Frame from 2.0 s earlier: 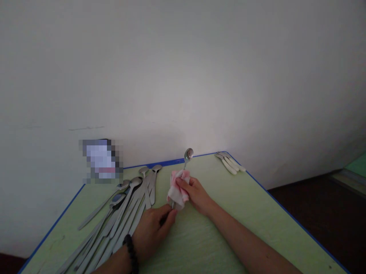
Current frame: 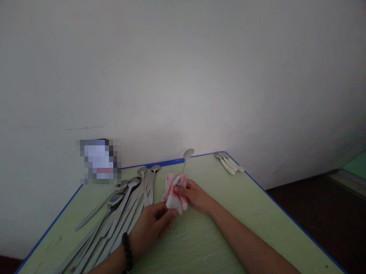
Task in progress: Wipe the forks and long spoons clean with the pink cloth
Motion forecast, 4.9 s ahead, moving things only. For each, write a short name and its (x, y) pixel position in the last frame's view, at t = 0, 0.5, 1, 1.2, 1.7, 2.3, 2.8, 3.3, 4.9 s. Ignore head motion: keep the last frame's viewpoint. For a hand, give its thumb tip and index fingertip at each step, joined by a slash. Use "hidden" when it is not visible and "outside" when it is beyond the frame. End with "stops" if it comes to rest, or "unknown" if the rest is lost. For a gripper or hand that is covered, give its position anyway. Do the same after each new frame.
pink and white cloth: (176, 192) (178, 189) (178, 185) (186, 177) (179, 184) (180, 181) (187, 177) (186, 179) hidden
long steel spoon: (179, 187) (179, 191) (175, 197) (178, 196) (175, 200) (175, 198) (178, 199) stops
left hand: (177, 208)/(171, 223) (176, 207)/(172, 225) (177, 210)/(177, 210) (174, 211)/(177, 209) (174, 219)/(176, 212) (170, 215)/(174, 202) (169, 218)/(176, 205) (172, 217)/(177, 209) (176, 218)/(174, 231)
right hand: (174, 189)/(171, 193) (180, 176)/(177, 185) (177, 176)/(177, 188) (188, 167)/(182, 175) (178, 174)/(181, 189) (182, 170)/(181, 184) (193, 164)/(190, 169) (184, 171)/(183, 176) unknown

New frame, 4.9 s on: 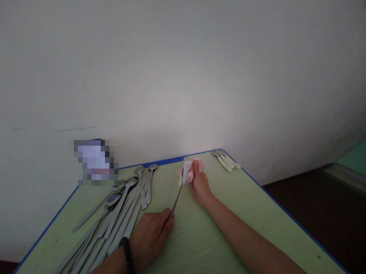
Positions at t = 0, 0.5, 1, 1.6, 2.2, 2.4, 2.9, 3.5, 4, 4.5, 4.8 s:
pink and white cloth: hidden (181, 181) (185, 175) (178, 182) (181, 179) (180, 180) (177, 183) (173, 191) (181, 183) (175, 188) (181, 180)
long steel spoon: (177, 199) (173, 203) (176, 203) (174, 210) (174, 208) (174, 211) (174, 215) (172, 208) (173, 207) (171, 201) (170, 201)
left hand: (174, 216)/(172, 229) (172, 216)/(167, 235) (174, 219)/(168, 236) (177, 223)/(168, 240) (176, 222)/(169, 238) (177, 224)/(169, 239) (179, 230)/(169, 240) (173, 219)/(169, 228) (171, 221)/(168, 231) (171, 213)/(168, 225) (170, 209)/(169, 223)

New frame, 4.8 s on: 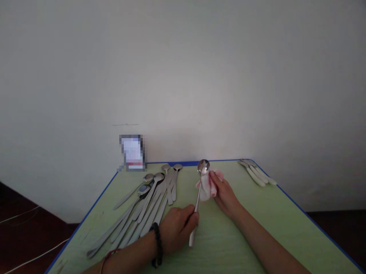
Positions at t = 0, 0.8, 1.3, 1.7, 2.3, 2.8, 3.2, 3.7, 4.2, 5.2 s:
pink and white cloth: (209, 185) (211, 181) (212, 187) (212, 187) (212, 182) (208, 185) (202, 209) (208, 208) stops
long steel spoon: (197, 203) (201, 209) (202, 213) (203, 213) (203, 211) (191, 193) (196, 195) (211, 184) (229, 174) (247, 179)
left hand: (197, 212)/(195, 225) (200, 217)/(194, 231) (201, 221)/(193, 237) (202, 221)/(192, 236) (202, 221)/(193, 237) (193, 201)/(190, 218) (196, 202)/(192, 218) (195, 209)/(197, 216) (197, 225)/(209, 207) (197, 224)/(210, 209)
right hand: (210, 171)/(203, 177) (217, 173)/(214, 171) (209, 181)/(209, 180) (212, 185)/(209, 180) (213, 172)/(209, 176) (207, 175)/(207, 169) (198, 187)/(194, 192) (210, 174)/(208, 179) (231, 176)/(226, 172) (242, 178)/(239, 174)

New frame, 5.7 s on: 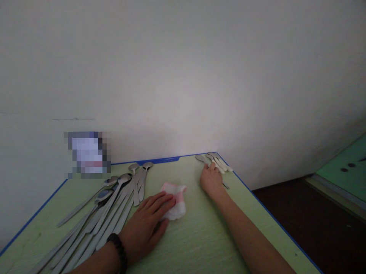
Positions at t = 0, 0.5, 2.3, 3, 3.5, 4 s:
pink and white cloth: (174, 200) (174, 200) (188, 169) (178, 172) (173, 177) (182, 166)
round-bowled steel spoon: (144, 180) (144, 180) (149, 171) (149, 184) (153, 189) (158, 193)
left hand: (164, 219)/(177, 201) (163, 218)/(177, 200) (155, 178)/(154, 172) (153, 182)/(153, 187) (160, 185)/(163, 181) (162, 189)/(167, 194)
right hand: (208, 171)/(208, 168) (209, 170)/(210, 169) (196, 167)/(193, 171) (180, 176)/(177, 174) (167, 191)/(165, 179) (181, 171)/(178, 169)

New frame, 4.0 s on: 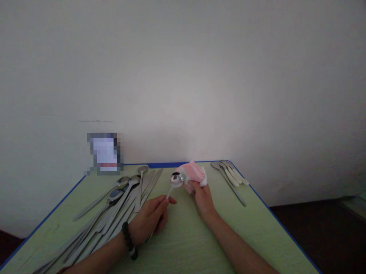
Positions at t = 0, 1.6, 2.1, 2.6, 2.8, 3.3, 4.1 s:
round-bowled steel spoon: (166, 200) (175, 200) stops
left hand: (170, 197)/(174, 202) (173, 204)/(177, 213) (173, 206)/(177, 215) stops

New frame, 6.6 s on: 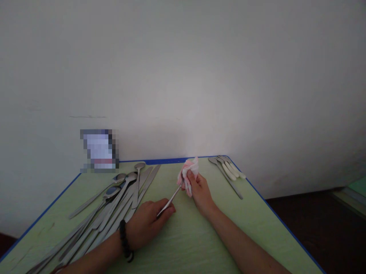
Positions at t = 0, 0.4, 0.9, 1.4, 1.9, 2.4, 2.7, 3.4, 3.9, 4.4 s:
round-bowled steel spoon: (173, 196) (173, 197) (174, 195) (173, 192) (174, 198) (174, 198) (174, 198) (179, 198) stops
left hand: (174, 207)/(172, 217) (174, 207)/(173, 216) (172, 203)/(171, 217) (171, 201)/(162, 220) (173, 205)/(161, 223) (173, 208)/(162, 226) (173, 209)/(162, 227) (175, 208)/(167, 222) (176, 217)/(168, 222) (174, 223)/(168, 224)
right hand: (188, 169)/(184, 178) (188, 170)/(185, 179) (194, 167)/(186, 179) (199, 168)/(183, 167) (185, 172)/(182, 184) (183, 177)/(182, 174) (182, 177)/(182, 175) (192, 167)/(187, 169) (194, 166)/(188, 168) (192, 166)/(185, 170)

